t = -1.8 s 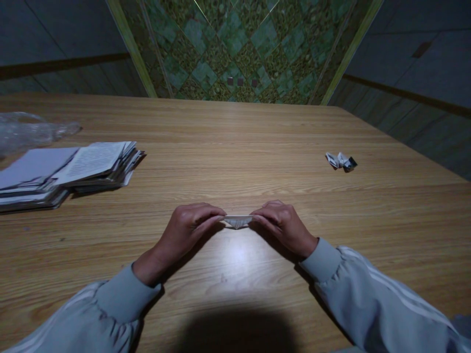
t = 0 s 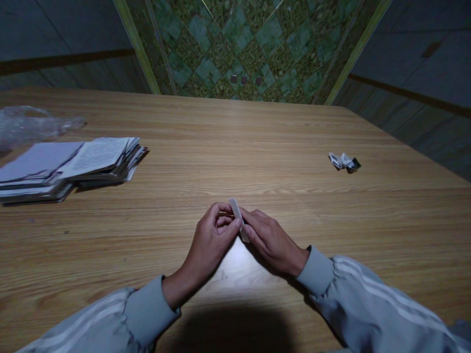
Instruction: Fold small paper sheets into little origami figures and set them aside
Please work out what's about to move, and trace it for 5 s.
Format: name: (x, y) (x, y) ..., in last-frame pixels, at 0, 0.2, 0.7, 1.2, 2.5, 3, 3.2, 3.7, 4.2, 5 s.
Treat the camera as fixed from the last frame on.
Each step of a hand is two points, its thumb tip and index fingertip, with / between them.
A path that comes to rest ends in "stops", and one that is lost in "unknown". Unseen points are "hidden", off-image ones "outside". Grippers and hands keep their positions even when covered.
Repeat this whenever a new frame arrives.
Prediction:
small folded printed paper: (238, 216) (237, 215) (242, 220) (234, 221) (241, 228) (246, 225) (246, 227) (236, 224) (237, 221) (244, 218)
left hand: (242, 218)/(238, 215) (244, 220)/(237, 214) (242, 218)/(236, 213) (239, 227)/(243, 207) (240, 229)/(241, 207) (243, 222)/(242, 215) (249, 225)/(240, 210) (244, 222)/(232, 199) (240, 222)/(229, 198) (237, 215)/(239, 218)
right hand: (243, 229)/(228, 207) (241, 230)/(227, 208) (244, 228)/(232, 207) (245, 228)/(238, 200) (251, 226)/(245, 225) (251, 224)/(246, 225) (251, 227)/(245, 227) (244, 229)/(241, 226) (243, 228)/(244, 231) (247, 220)/(250, 207)

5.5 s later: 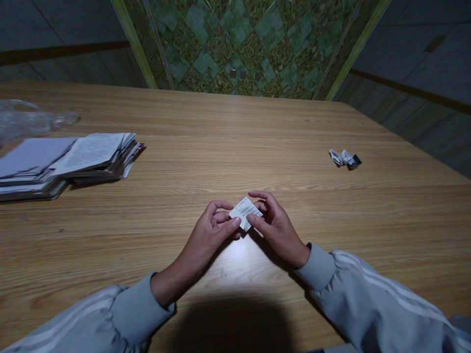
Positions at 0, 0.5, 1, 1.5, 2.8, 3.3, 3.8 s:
small folded printed paper: (245, 213) (246, 207) (242, 208) (239, 210) (249, 228) (250, 231) (247, 233)
left hand: (242, 220)/(231, 211) (247, 226)/(244, 227) (241, 219)/(233, 210) (240, 219)/(231, 217) (243, 286)/(249, 236) (238, 283)/(254, 244) (237, 284)/(252, 251)
right hand: (247, 216)/(249, 197) (248, 214)/(254, 199) (249, 213)/(252, 200) (249, 212)/(252, 201) (249, 228)/(248, 217) (250, 240)/(249, 215) (251, 231)/(252, 207)

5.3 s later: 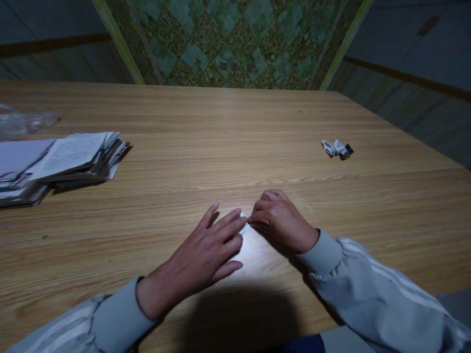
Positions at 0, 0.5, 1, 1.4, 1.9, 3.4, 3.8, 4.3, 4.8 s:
small folded printed paper: (245, 222) (239, 223) (239, 221) (242, 222) (242, 222) (238, 234) stops
left hand: (240, 261)/(237, 251) (233, 259)/(240, 245) (242, 261)/(238, 250) (244, 260)/(237, 248) (248, 255)/(245, 222) (225, 269)/(233, 249) (222, 269)/(232, 251) (224, 265)/(241, 249) (220, 265)/(235, 254)
right hand: (249, 222)/(249, 226) (244, 231)/(249, 219) (250, 229)/(251, 231) (251, 232)/(253, 232) (251, 230)/(254, 231) (229, 216)/(238, 216) (225, 226)/(238, 217) (239, 241)/(236, 220) (244, 240)/(239, 222)

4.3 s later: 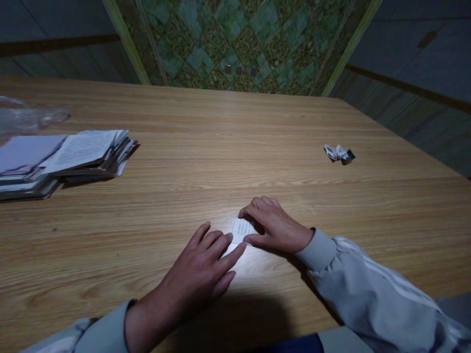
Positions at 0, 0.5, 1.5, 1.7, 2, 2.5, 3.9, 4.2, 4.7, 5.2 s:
left hand: (228, 264)/(245, 248) (225, 263)/(239, 253) (229, 254)/(238, 250) (227, 245)/(232, 244) (229, 242)/(229, 239) (224, 235)/(224, 238) (220, 227)/(216, 233) (220, 226)/(216, 232) (218, 228)/(214, 232) (226, 247)/(243, 237)
right hand: (243, 240)/(240, 220) (248, 240)/(243, 221) (242, 243)/(247, 239) (243, 237)/(244, 238) (243, 229)/(242, 233) (241, 230)/(240, 233) (246, 227)/(252, 230) stops

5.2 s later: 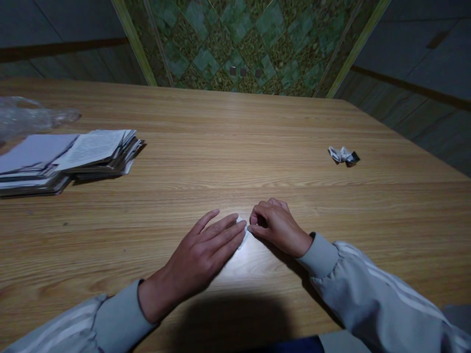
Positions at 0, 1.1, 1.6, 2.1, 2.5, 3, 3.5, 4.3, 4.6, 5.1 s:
small folded printed paper: (241, 232) (238, 230) (237, 231) (237, 231) (236, 231) (237, 231) (237, 232) (236, 220) stops
left hand: (229, 246)/(246, 236) (218, 240)/(238, 228) (223, 244)/(238, 228) (226, 262)/(236, 226) (223, 255)/(232, 226) (221, 242)/(231, 226) (236, 229)/(237, 221) (235, 218)/(236, 225) (237, 220)/(238, 227) (237, 221)/(239, 228)
right hand: (249, 226)/(254, 227) (247, 224)/(248, 225) (240, 232)/(242, 234) (243, 237)/(244, 237) (243, 234)/(248, 239) (237, 229)/(239, 218) (236, 228)/(241, 222) (242, 214)/(246, 205) stops

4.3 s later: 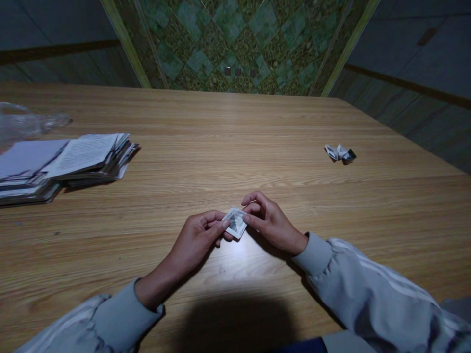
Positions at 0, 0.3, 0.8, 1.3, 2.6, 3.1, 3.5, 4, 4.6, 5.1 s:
left hand: (233, 221)/(235, 228) (235, 222)/(237, 229) (235, 223)/(238, 230) (232, 220)/(239, 214) (224, 223)/(230, 225) (232, 230)/(229, 231) (229, 228)/(227, 229) (226, 226)/(226, 230) (229, 222)/(224, 227) (229, 222)/(223, 228)
right hand: (240, 216)/(244, 207) (241, 218)/(242, 207) (239, 219)/(241, 208) (242, 214)/(243, 208) (238, 224)/(240, 227) (237, 222)/(243, 225) (242, 226)/(242, 226) (247, 222)/(247, 221) (246, 217)/(252, 219) (245, 215)/(254, 218)

